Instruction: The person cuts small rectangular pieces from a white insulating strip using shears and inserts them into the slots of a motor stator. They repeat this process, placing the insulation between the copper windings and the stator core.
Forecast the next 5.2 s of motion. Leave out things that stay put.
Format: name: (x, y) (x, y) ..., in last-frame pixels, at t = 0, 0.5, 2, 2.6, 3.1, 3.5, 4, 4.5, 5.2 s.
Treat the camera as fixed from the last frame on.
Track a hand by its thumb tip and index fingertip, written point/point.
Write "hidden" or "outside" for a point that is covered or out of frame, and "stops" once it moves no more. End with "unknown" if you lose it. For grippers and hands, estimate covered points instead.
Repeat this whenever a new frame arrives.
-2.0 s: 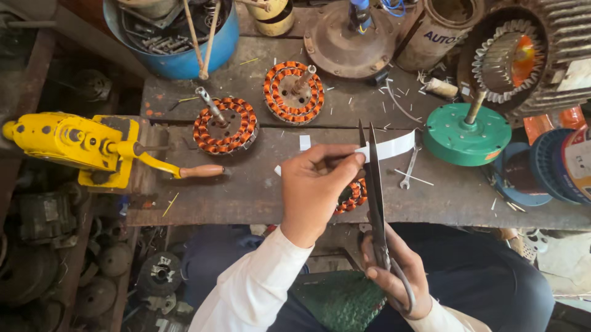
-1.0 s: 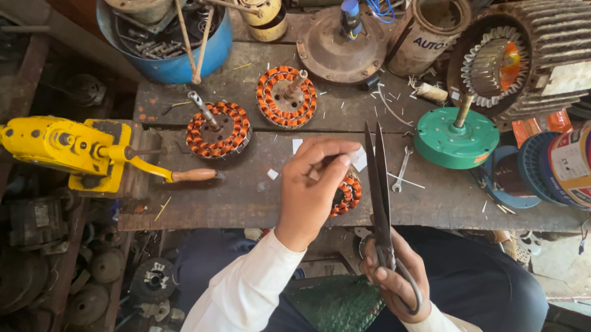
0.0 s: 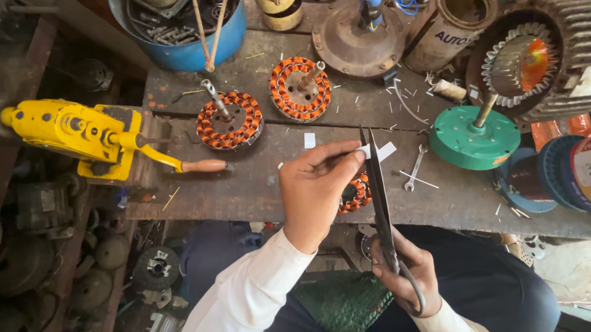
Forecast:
large metal shears: (382, 212) (381, 213) (388, 169) stops
small white insulation piece: (365, 152) (365, 151) (358, 146) (354, 152) (351, 156) (384, 145) (369, 150) (357, 152) (357, 158)
left hand: (359, 155)/(358, 142) (359, 157)/(358, 142) (352, 152)/(351, 142) (348, 153)/(349, 145) (342, 154)/(343, 151) (354, 148)/(351, 135) (360, 154)/(360, 146) (347, 147)/(345, 146) (341, 155)/(332, 140)
right hand: (377, 274)/(378, 222) (376, 270)/(379, 221) (366, 154)/(375, 134) (362, 158)/(366, 145) (355, 162)/(360, 152) (384, 151)/(390, 141) (371, 153)/(376, 145) (359, 160)/(368, 149) (364, 164)/(370, 156)

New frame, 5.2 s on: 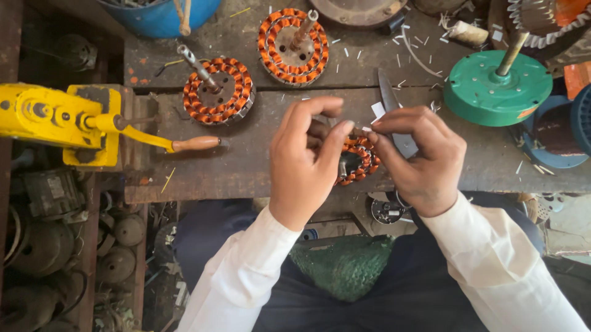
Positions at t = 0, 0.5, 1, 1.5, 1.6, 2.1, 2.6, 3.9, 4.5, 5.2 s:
copper-wound stator with shaft: (354, 160) (346, 158) (353, 166) (365, 172) (366, 172) (367, 172) (369, 174) (350, 169) (353, 175) (354, 197)
small white insulation piece: (367, 130) (355, 143) (361, 169) (374, 182) (376, 182) (372, 180) (373, 180) (358, 174) (358, 182) hidden
left hand: (348, 127)/(337, 110) (348, 160)/(333, 138) (347, 172)/(344, 165) (346, 189)/(357, 182) (347, 189)/(358, 182) (353, 189)/(361, 183) (359, 187)/(359, 184) (356, 179)/(339, 174) (356, 185)/(343, 184) (367, 209)/(361, 187)
right hand: (375, 136)/(382, 126) (364, 152)/(365, 144) (370, 177)/(369, 169) (382, 188)/(387, 183) (382, 187)/(389, 182) (377, 191)/(379, 183) (379, 193)/(377, 180) (366, 179)/(378, 163) (365, 185)/(381, 179) (363, 205)/(384, 192)

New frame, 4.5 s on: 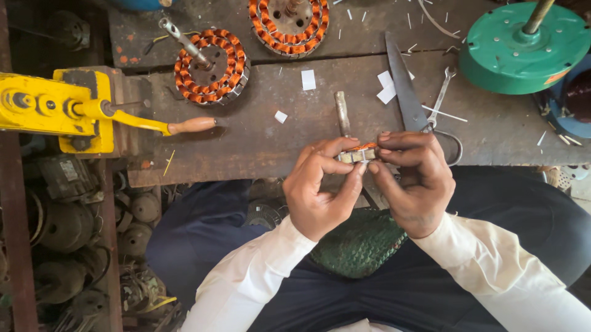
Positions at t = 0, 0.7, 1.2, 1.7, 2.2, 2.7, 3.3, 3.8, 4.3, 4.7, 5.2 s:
large metal shears: (412, 111) (412, 111) (412, 111) (412, 111) (412, 111) (410, 107) (475, 201) (497, 184) (501, 175) (492, 177) (484, 194)
copper-wound stator with shaft: (358, 154) (359, 178) (346, 168) (330, 152) (327, 154) (344, 162) (356, 161) (366, 163) (373, 170) (376, 175) (375, 177)
left hand: (360, 167)/(346, 166) (372, 193)/(365, 169) (347, 180)/(345, 151) (333, 163)/(332, 133) (339, 173)/(327, 137) (364, 176)/(348, 148) (381, 175)/(367, 146) (386, 174)/(372, 148) (391, 183)/(378, 159) (397, 194)/(389, 166) (391, 192)/(383, 168)
right hand: (371, 165)/(389, 159) (369, 188)/(392, 174) (357, 178)/(375, 157) (354, 160)/(365, 147) (384, 138)/(393, 126) (407, 110)/(422, 80) (482, 189)/(483, 171) (491, 184)/(506, 155) (495, 180)/(510, 160) (491, 187)/(501, 156) (485, 201)/(494, 177)

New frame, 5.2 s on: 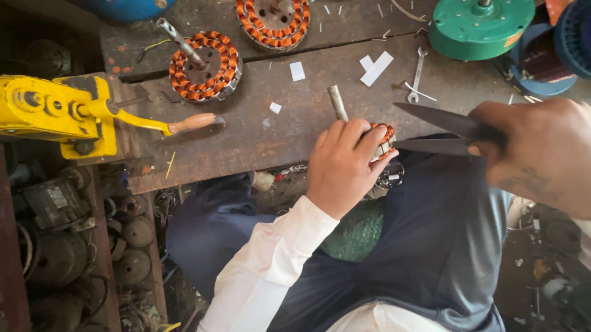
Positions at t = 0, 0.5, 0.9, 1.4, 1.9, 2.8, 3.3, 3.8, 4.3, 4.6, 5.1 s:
large metal shears: (476, 137) (478, 140) (469, 140) (457, 156) (495, 85) (412, 49) (412, 49) (412, 49) (413, 60) (421, 66) (444, 69)
copper-wound stator with shaft: (377, 142) (371, 137) (367, 136) (374, 140) (350, 124) (340, 108) (329, 107) (332, 108) (332, 108) (366, 95) (353, 105)
white insulating strip: (377, 68) (377, 68) (377, 68) (377, 68) (377, 68) (377, 68) (377, 68) (377, 68) (377, 68) (377, 68) (397, 60)
left hand: (393, 154)/(384, 131) (388, 149)/(375, 125) (385, 145)/(370, 121) (389, 156)/(380, 126) (372, 138)/(357, 109) (353, 124)/(342, 90) (345, 124)/(333, 85) (338, 112)/(319, 103) (340, 116)/(307, 95) (381, 86)/(372, 66) (386, 77)/(380, 75)
right hand: (477, 149)/(480, 127) (494, 151)/(491, 133) (483, 148)/(474, 132) (470, 167)/(453, 144) (486, 97)/(496, 56) (360, 115)/(364, 100) (352, 121)/(346, 106) (351, 106)/(342, 93) (417, 78)/(420, 58) (430, 100)/(434, 68) (458, 110)/(464, 69)

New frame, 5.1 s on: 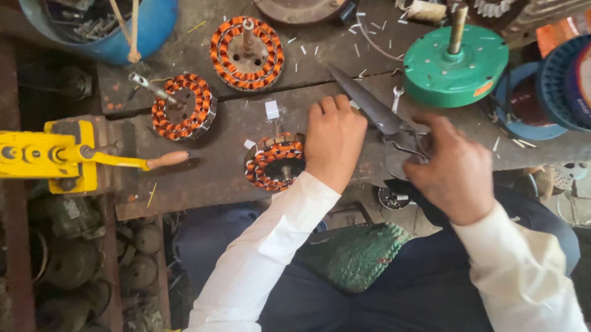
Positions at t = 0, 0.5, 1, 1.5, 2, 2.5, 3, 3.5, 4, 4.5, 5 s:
large metal shears: (390, 123) (443, 97) (468, 117) (354, 180) (345, 178) (348, 176) (355, 179) (350, 176) (351, 177) (363, 161) (354, 137)
white insulating strip: (355, 105) (355, 105) (382, 82) (338, 89) (352, 106) (358, 105) (341, 113) stops
small white insulation piece: hidden hidden hidden hidden hidden hidden (320, 116) (324, 116) (319, 119) (310, 117) (276, 104)
left hand: (344, 121)/(340, 118) (343, 126)/(336, 123) (355, 108)/(360, 92) (305, 108)/(308, 89) (316, 121)/(316, 106) (319, 122)/(319, 112) (317, 125)/(316, 111) (319, 123)/(316, 110) (315, 124)/(314, 113) (307, 124)/(302, 111) (269, 105)/(273, 85)
right hand: (413, 159)/(418, 119) (423, 146)/(458, 100) (466, 156)/(430, 123) (340, 240)/(339, 190) (332, 231)/(333, 184) (334, 226)/(335, 186) (338, 230)/(340, 188) (335, 232)/(336, 185) (337, 229)/(336, 189) (342, 210)/(351, 169) (349, 188)/(351, 153)

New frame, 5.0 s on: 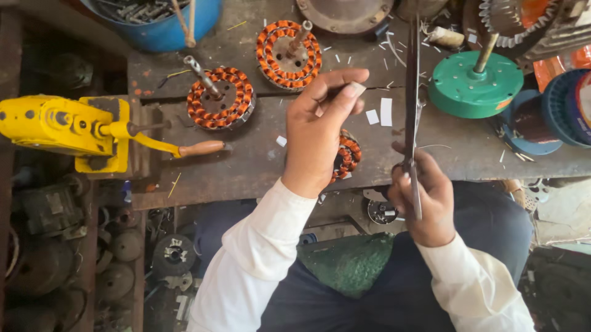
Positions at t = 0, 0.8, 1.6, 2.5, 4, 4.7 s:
large metal shears: (411, 129) (372, 150) (385, 129) stops
small white insulation piece: (358, 89) (356, 83) (352, 79) (367, 93) (386, 95) (359, 98)
left hand: (353, 88)/(358, 71) (349, 85)/(348, 71) (344, 86)/(343, 72) (360, 99)/(358, 90) (363, 101)/(361, 89) (350, 98)/(354, 90)
right hand: (403, 176)/(398, 148) (365, 210)/(357, 167) (375, 172)/(393, 140) (367, 101)/(376, 93) (392, 102)/(401, 95) (369, 104)/(364, 93)

